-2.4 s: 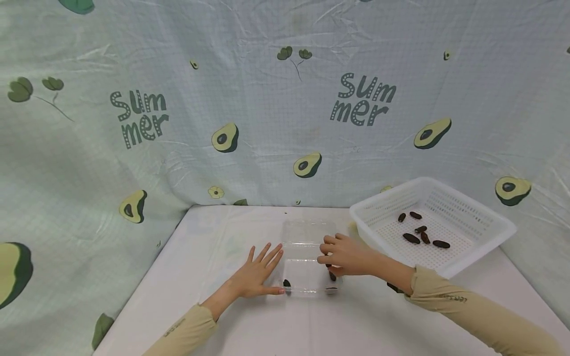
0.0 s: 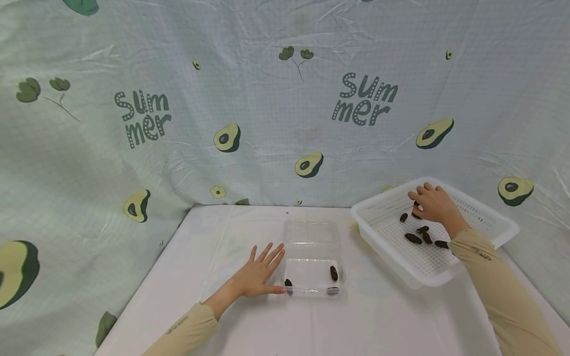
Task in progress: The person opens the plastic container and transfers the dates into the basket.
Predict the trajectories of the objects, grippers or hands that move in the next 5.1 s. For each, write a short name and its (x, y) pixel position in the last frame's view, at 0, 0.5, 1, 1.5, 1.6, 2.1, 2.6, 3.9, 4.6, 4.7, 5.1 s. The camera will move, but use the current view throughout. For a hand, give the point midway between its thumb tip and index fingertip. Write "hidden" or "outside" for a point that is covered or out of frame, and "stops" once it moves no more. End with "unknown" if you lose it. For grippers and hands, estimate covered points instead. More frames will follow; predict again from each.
dark brown date: (416, 205) (421, 224) stops
dark brown date: (289, 287) (289, 287) (289, 287) (289, 287) (289, 287) (289, 287) (289, 287) (294, 285) (305, 274) (309, 270) (328, 255)
right hand: (410, 203) (413, 203) (406, 204) (377, 214) (369, 218) (322, 253) (294, 283) (289, 287) (301, 282) (306, 278) (325, 262)

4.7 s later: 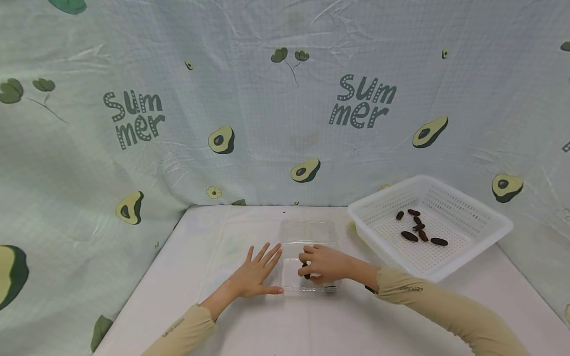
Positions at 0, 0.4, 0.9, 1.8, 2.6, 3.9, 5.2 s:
dark brown date: (306, 270) (325, 254) (360, 231) (411, 202) (411, 205) (401, 235) (401, 235)
right hand: (303, 278) (322, 261) (354, 239) (401, 203) (406, 208) (380, 216) (316, 273)

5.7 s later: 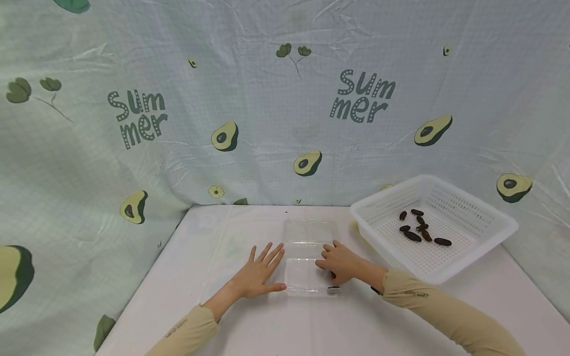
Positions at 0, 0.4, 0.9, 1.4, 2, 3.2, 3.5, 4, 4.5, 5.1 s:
dark brown date: (333, 274) (332, 274) (331, 272) (336, 268) (368, 242) (405, 203) (403, 203) (408, 224) stops
right hand: (323, 273) (323, 273) (321, 272) (327, 268) (360, 246) (398, 200) (396, 201) (396, 203) (396, 202) (373, 216)

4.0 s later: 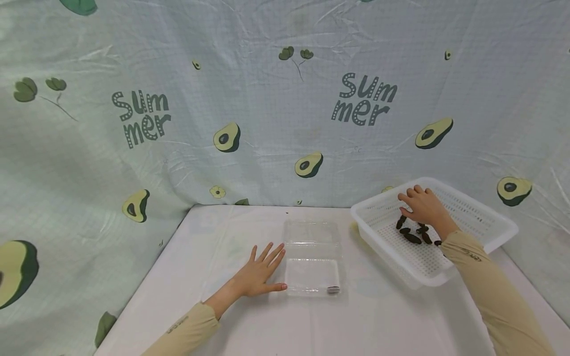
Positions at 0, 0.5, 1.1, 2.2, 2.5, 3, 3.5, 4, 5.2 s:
dark brown date: (333, 290) (333, 290) (333, 290) (333, 290) (333, 290) (330, 285) (325, 280) (321, 273) (387, 223)
right hand: (397, 205) (397, 204) (374, 217) (321, 273) (322, 282) (326, 285) (323, 278) (319, 271) (383, 226)

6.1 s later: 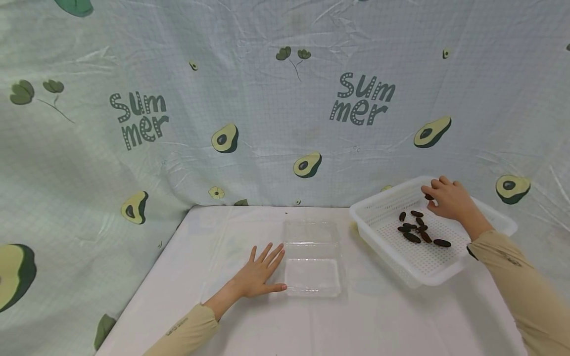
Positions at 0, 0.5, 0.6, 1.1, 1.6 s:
dark brown date: (428, 197) (426, 200) (424, 200) (412, 218) (412, 218)
right hand: (425, 199) (421, 201) (419, 201) (418, 200) (409, 211)

